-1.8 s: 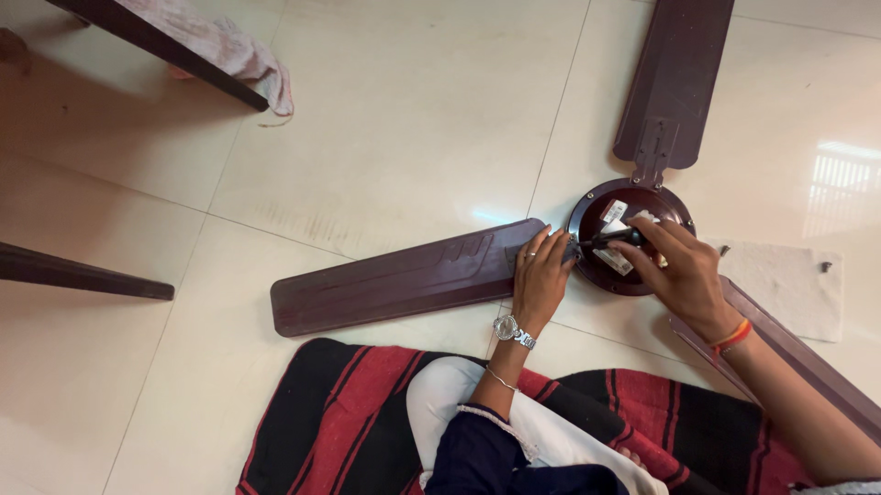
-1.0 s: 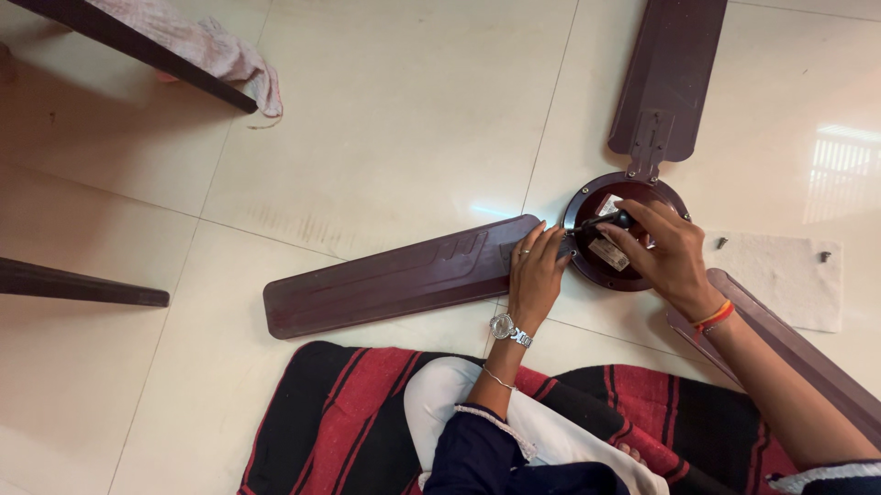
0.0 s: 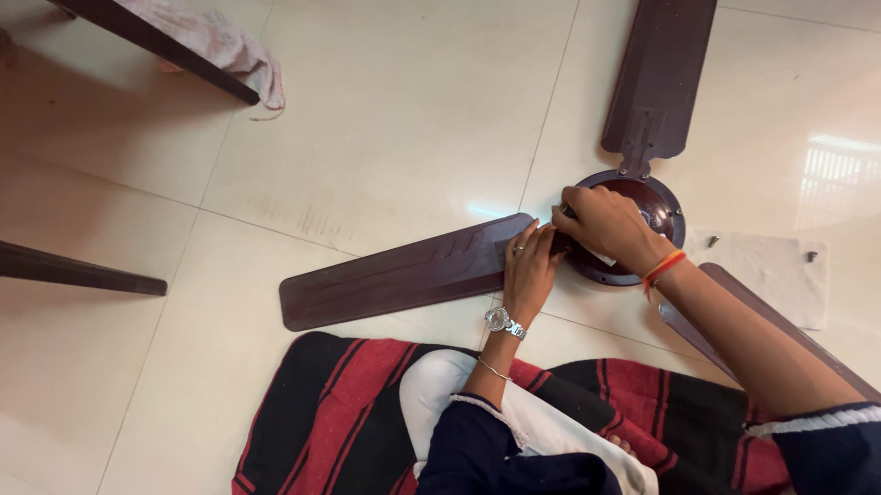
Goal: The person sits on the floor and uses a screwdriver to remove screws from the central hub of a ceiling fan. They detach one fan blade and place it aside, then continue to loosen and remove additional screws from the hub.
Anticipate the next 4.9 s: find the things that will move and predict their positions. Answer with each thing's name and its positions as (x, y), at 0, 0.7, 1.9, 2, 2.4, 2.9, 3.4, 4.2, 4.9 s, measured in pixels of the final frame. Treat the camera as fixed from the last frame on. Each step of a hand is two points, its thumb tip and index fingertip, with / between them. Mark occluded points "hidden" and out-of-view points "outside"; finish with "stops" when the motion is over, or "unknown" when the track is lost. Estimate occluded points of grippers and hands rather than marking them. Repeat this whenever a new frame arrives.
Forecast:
black-handled screwdriver: (564, 216) (568, 221) hidden hidden hidden (583, 222) (569, 228) (573, 224) (569, 234)
right hand: (556, 212)/(575, 216) (560, 220)/(573, 216) (571, 200)/(591, 210) (579, 214)/(589, 214) (570, 214)/(578, 200) (577, 234)/(595, 203) (577, 217)/(596, 208) (579, 213)/(599, 204) (580, 231)/(563, 213)

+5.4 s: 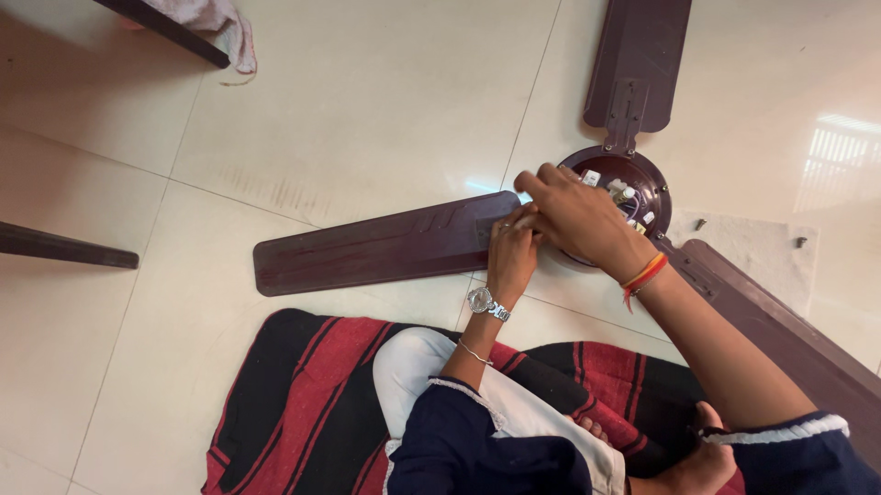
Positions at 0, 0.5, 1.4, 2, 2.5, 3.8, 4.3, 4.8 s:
black-handled screwdriver: hidden hidden hidden (541, 270) hidden (615, 175) (603, 186) (598, 189)
right hand: (522, 219)/(528, 192) (560, 207)/(558, 187) (542, 200)/(578, 180) (566, 229)/(556, 213) (562, 320)/(576, 289) (623, 192)/(623, 174) (607, 201)/(603, 184) (600, 203)/(593, 186)

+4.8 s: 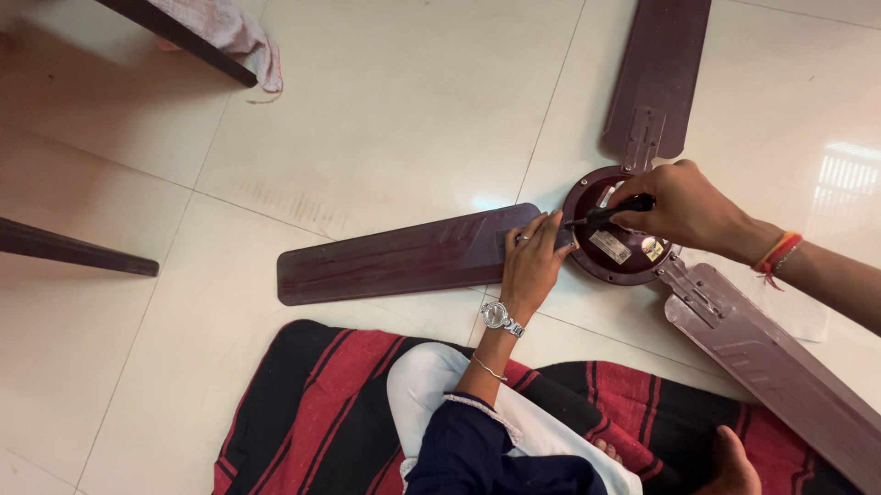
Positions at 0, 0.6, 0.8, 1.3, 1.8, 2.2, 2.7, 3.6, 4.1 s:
black-handled screwdriver: (617, 209) (609, 210) (601, 198) (595, 216) (591, 207) (589, 215) (587, 216) (581, 212) (584, 208)
left hand: (574, 248)/(558, 213) (575, 247)/(559, 212) (575, 247)/(559, 211) (579, 244)/(561, 206) (595, 223)/(589, 195) (601, 226)/(594, 198) (597, 226)/(592, 195) (590, 224)/(584, 194) (590, 223)/(588, 192)
right hand: (620, 222)/(612, 207) (610, 202)/(607, 189) (610, 185)/(613, 177) (636, 206)/(597, 199) (595, 218)/(581, 194) (611, 216)/(596, 199) (598, 225)/(585, 201) (592, 222)/(581, 188) (604, 222)/(603, 198)

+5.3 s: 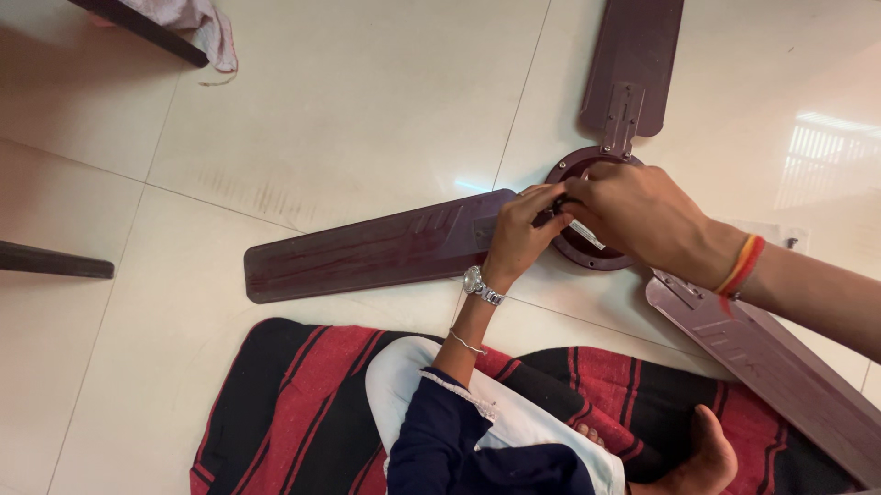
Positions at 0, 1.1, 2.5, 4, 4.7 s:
black-handled screwdriver: (553, 208) (557, 201) (550, 206) (519, 176) (531, 180)
left hand: (573, 215)/(568, 181) (572, 211)/(566, 180) (572, 211)/(565, 179) (527, 186)/(522, 178) (540, 191)/(534, 181)
right hand: (574, 213)/(567, 198) (578, 215)/(566, 186) (589, 216)/(556, 198) (554, 223)/(547, 207) (834, 246)/(841, 242)

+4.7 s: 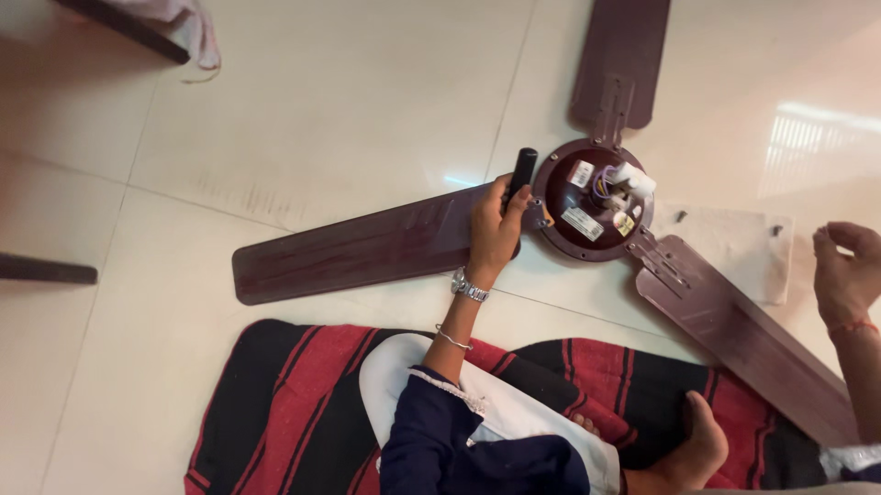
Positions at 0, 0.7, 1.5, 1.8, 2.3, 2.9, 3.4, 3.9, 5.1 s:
black-handled screwdriver: (520, 176) (520, 182) (557, 291) (551, 332) (555, 338) (555, 339) (552, 336) (556, 331) (541, 324)
maroon fan blade: (377, 246) (377, 246) (377, 246) (382, 250) (375, 242) (296, 348) (296, 348) (286, 352) (286, 352)
small metal screw: hidden (782, 254) (763, 246) stops
small orange gasket strip: (546, 216) (546, 216) (546, 216) (546, 216) (546, 216) (546, 216) (546, 216) (536, 215) (760, 249)
left hand: (529, 187)/(524, 177) (527, 195)/(526, 188) (518, 280)/(511, 268) (426, 250)/(437, 243) (417, 251)/(413, 251) (318, 290)/(334, 278) (341, 287)/(355, 282) (539, 212)/(504, 210) (757, 241)/(758, 230)
right hand: (819, 237)/(826, 233) (795, 256)/(798, 249) (572, 318)/(573, 309) (576, 350)/(573, 332) (578, 356)/(575, 338) (575, 355)/(575, 339) (574, 354)/(573, 337) (575, 348)/(574, 331) (562, 344)/(561, 325)

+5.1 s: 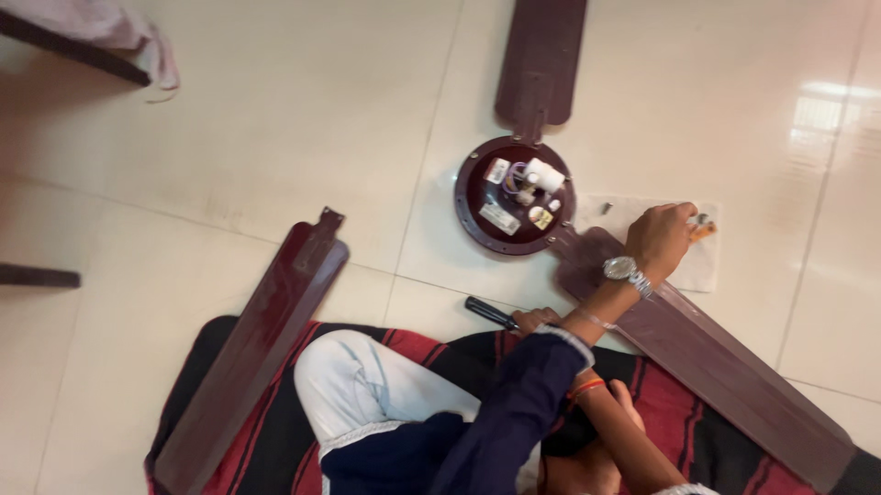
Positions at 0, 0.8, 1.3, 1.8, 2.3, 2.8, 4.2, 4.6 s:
black-handled screwdriver: (494, 315) (518, 320) (524, 332) (622, 270) (608, 228) (591, 225) hidden (572, 241)
left hand: (694, 223)/(695, 213) (495, 331)/(494, 316) (526, 330)/(530, 319) (567, 298)/(571, 266) (530, 272)/(531, 260) (543, 252)/(522, 203) (539, 264)/(501, 198) (527, 262)/(506, 203)
right hand: (515, 334)/(514, 315) (533, 350)/(537, 330) (529, 355)/(534, 348) (630, 263)/(626, 263) (612, 231)/(635, 199) (592, 228)/(607, 198) (547, 227)/(560, 226) (578, 254)/(583, 227)

